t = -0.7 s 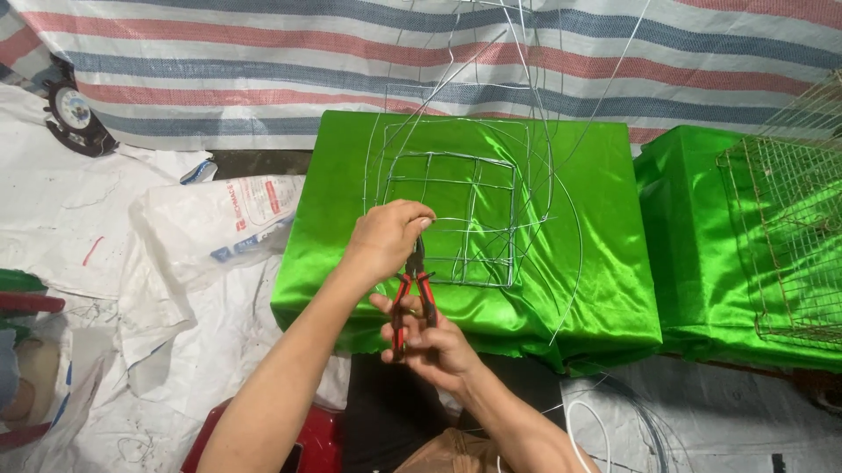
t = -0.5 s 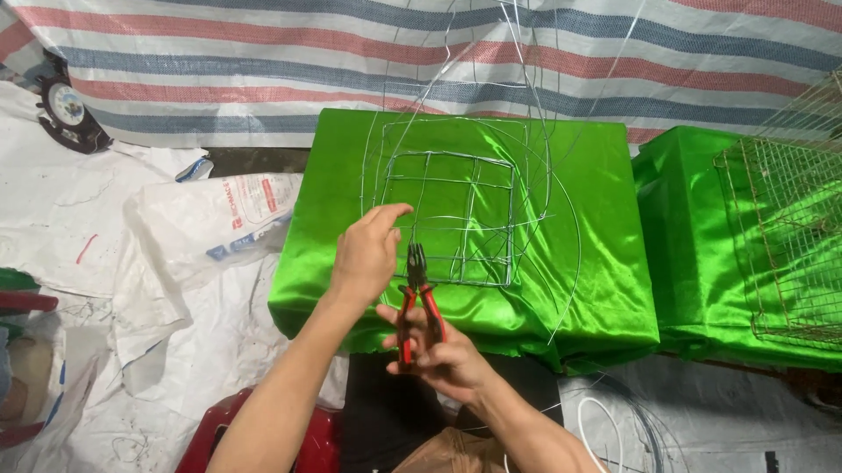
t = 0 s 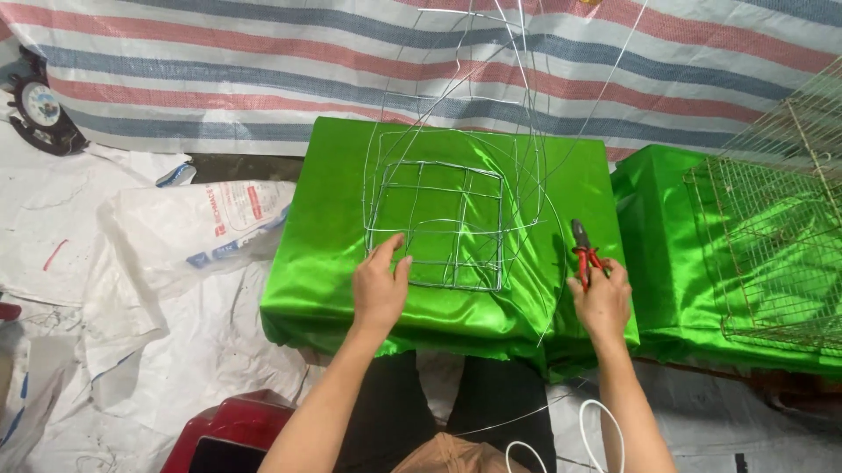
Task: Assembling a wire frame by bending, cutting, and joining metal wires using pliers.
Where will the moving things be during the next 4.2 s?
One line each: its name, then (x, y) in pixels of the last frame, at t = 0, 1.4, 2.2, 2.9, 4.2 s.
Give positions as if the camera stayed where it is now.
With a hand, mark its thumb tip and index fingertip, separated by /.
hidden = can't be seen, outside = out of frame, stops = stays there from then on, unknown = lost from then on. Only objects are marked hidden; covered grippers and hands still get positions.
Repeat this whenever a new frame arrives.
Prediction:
red and black pliers: (587, 256) (561, 255) stops
left hand: (405, 262)/(402, 240) (405, 240)/(411, 223) (393, 240)/(398, 229) (401, 245)/(412, 235) (404, 260)/(411, 236)
right hand: (572, 282)/(582, 277) (528, 264)/(531, 252) (483, 259)/(474, 252) (409, 219)/(410, 224) (566, 270)/(577, 269)

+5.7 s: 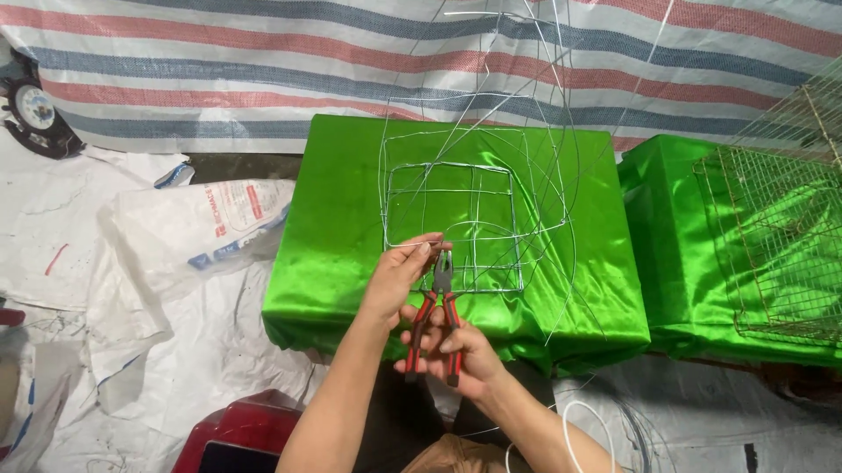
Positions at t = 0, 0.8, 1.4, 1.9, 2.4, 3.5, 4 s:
red and black pliers: (438, 305) (439, 302) (445, 306) (448, 301) (509, 301) (493, 274) (468, 314)
left hand: (431, 250)/(443, 240) (413, 239)/(446, 233) (442, 263)/(458, 247) (433, 250)/(449, 235) (444, 271)/(450, 241) (445, 271)/(458, 234) (435, 247)/(460, 243)
right hand: (440, 348)/(434, 328) (431, 329)/(437, 322) (434, 334)/(440, 333) (438, 332)/(438, 324) (532, 330)/(520, 311) (527, 300)/(516, 287) (476, 360)/(464, 343)

